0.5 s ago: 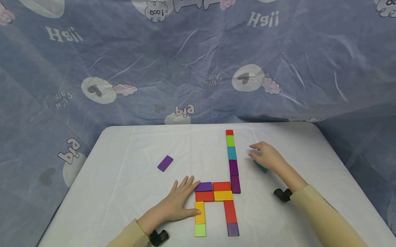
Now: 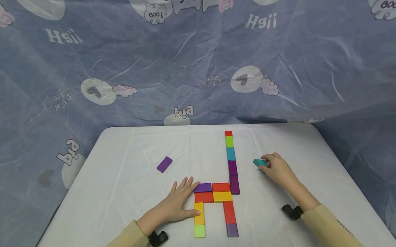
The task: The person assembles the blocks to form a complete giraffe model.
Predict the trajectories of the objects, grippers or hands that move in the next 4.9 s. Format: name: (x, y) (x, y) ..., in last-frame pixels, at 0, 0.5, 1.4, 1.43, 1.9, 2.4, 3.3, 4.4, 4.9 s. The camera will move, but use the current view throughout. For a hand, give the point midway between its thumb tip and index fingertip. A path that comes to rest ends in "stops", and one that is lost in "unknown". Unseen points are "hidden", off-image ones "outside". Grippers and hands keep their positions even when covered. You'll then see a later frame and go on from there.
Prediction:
teal triangular block: (260, 163) (255, 154) (241, 138) (241, 138) (241, 137) (240, 135) stops
right hand: (265, 163) (262, 153) (249, 138) (249, 139) (245, 141) (241, 139) (239, 138) (243, 159) (235, 194)

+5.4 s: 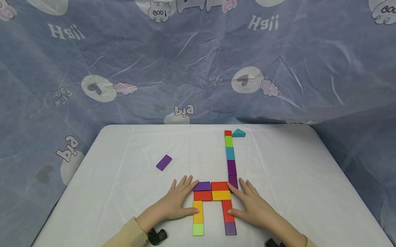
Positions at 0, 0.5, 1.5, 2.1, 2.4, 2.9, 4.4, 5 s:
purple rectangular block: (164, 163) (164, 163) (164, 163) (164, 162) (164, 162) (172, 171) (184, 191) (184, 191)

